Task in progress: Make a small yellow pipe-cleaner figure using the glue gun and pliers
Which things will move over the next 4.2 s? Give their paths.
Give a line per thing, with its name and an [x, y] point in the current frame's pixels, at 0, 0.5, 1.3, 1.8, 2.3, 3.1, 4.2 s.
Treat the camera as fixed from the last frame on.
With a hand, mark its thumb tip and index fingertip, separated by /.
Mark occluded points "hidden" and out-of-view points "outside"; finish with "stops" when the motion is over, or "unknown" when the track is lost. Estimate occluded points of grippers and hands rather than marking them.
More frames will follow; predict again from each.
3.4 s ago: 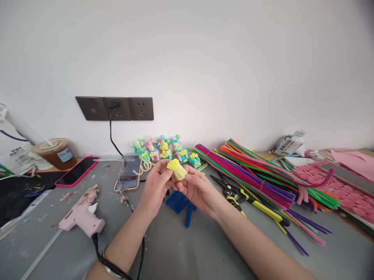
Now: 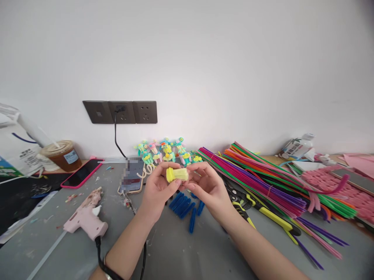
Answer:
left hand: [182, 178]/[179, 169] [185, 180]/[183, 174] [184, 181]/[186, 176] [184, 180]/[183, 173] [184, 181]/[183, 179] [184, 183]/[185, 180] [182, 178]/[181, 174]

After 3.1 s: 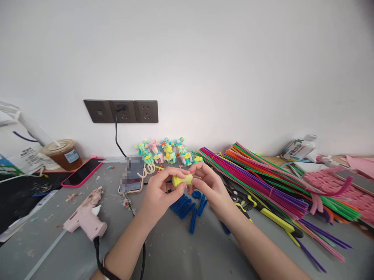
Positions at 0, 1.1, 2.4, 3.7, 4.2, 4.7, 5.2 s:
yellow pipe-cleaner figure body: [182, 180] [181, 178] [185, 172] [189, 167] [185, 171] [185, 171] [187, 167]
left hand: [184, 183]/[186, 180] [183, 178]/[182, 174] [184, 179]/[183, 164] [171, 169]/[174, 171] [169, 168]/[168, 172] [169, 166]/[164, 172] [171, 167]/[170, 171]
right hand: [190, 177]/[191, 175] [187, 178]/[190, 178] [192, 174]/[193, 174] [196, 170]/[198, 169] [192, 178]/[193, 172] [192, 178]/[193, 173] [194, 172]/[196, 170]

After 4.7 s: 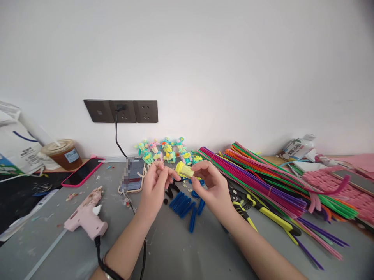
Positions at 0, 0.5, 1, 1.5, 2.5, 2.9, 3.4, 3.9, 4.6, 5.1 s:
yellow pipe-cleaner figure body: [185, 170] [187, 167] [186, 168] [186, 168] [182, 173] [182, 174] [182, 173] [177, 170] [182, 170] [183, 171]
left hand: [169, 165]/[164, 172] [171, 167]/[170, 170] [169, 167]/[167, 171] [170, 166]/[166, 170] [178, 171]/[180, 164] [177, 170]/[180, 165] [179, 171]/[179, 165] [176, 169]/[176, 160] [180, 173]/[176, 165] [182, 176]/[176, 170]
right hand: [192, 177]/[193, 172] [194, 171]/[196, 169] [193, 174]/[195, 170] [194, 177]/[194, 172] [192, 180]/[187, 176] [192, 180]/[188, 176] [193, 179]/[188, 176] [194, 174]/[190, 170] [199, 167]/[194, 166] [196, 168]/[191, 165]

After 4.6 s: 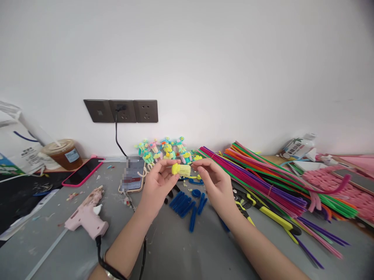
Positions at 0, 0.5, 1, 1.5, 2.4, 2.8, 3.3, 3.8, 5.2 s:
yellow pipe-cleaner figure body: [182, 170] [183, 170] [178, 165] [184, 171] [180, 170] [179, 175] [185, 212] [180, 230] [179, 226]
left hand: [180, 173]/[176, 164] [182, 175]/[176, 169] [181, 173]/[175, 162] [185, 177]/[183, 168] [181, 176]/[175, 164] [178, 176]/[175, 170] [188, 199]/[186, 198] [188, 222]/[185, 219] [189, 185]/[186, 183]
right hand: [199, 166]/[194, 165] [196, 167]/[191, 165] [187, 176]/[186, 164] [186, 178]/[185, 169] [201, 163]/[200, 158] [209, 158]/[209, 154] [203, 161]/[202, 159] [188, 211]/[188, 213] [184, 180]/[186, 182]

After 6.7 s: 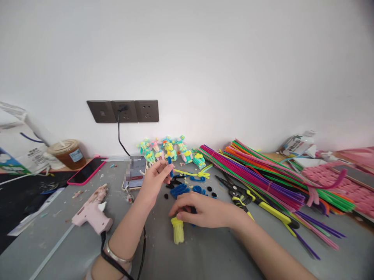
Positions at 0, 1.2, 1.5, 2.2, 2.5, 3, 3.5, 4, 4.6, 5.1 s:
yellow pipe-cleaner figure body: [178, 229] [195, 179] [205, 173] [212, 177] [212, 177] [213, 178] [217, 176] [213, 171] [195, 198] [189, 198]
short blue pipe-cleaner piece: [170, 163] [170, 160] [171, 160] [172, 159] [172, 160] [171, 160] [168, 161] [180, 202] [181, 209] [181, 209]
left hand: [176, 164]/[171, 168] [172, 163]/[171, 166] [173, 163]/[172, 167] [171, 164]/[171, 166] [172, 163]/[171, 165] [171, 163]/[171, 165] [171, 164]/[168, 160] [188, 191]/[183, 199] [175, 176]/[177, 178] [175, 175]/[177, 179]
right hand: [181, 218]/[170, 221] [199, 179]/[196, 178] [208, 171]/[206, 171] [211, 177]/[211, 176] [212, 178]/[208, 172] [211, 180]/[210, 174] [213, 171]/[215, 174] [212, 166]/[211, 165] [190, 190]/[186, 189] [207, 173]/[203, 172]

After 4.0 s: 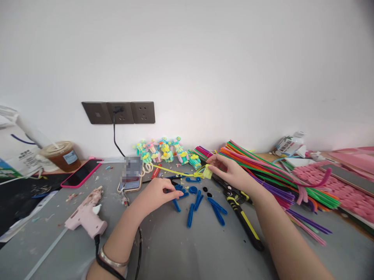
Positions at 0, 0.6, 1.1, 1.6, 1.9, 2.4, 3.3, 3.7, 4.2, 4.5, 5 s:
yellow pipe-cleaner figure body: [207, 172] [189, 199] [184, 199] stops
bent yellow pipe cleaner: [197, 173] [197, 173] [197, 174] [204, 155] [192, 171] [183, 178] [183, 177] [183, 173] [184, 169] [184, 165] [191, 171]
left hand: [184, 192]/[179, 200] [171, 177]/[173, 179] [171, 177]/[173, 180] [173, 175]/[175, 176] [180, 174]/[183, 175] [184, 178]/[182, 185] [184, 177]/[177, 189] [181, 174]/[175, 186] [176, 172]/[170, 185] [171, 167]/[168, 180] [178, 175]/[172, 188]
right hand: [207, 166]/[207, 166] [185, 191]/[182, 190] [203, 174]/[199, 173] [207, 157]/[207, 166] [197, 167]/[200, 181] [184, 184]/[184, 183] [190, 171]/[188, 171] [193, 166]/[199, 180] [202, 159]/[208, 166] [207, 155]/[211, 161] [225, 146]/[231, 157]

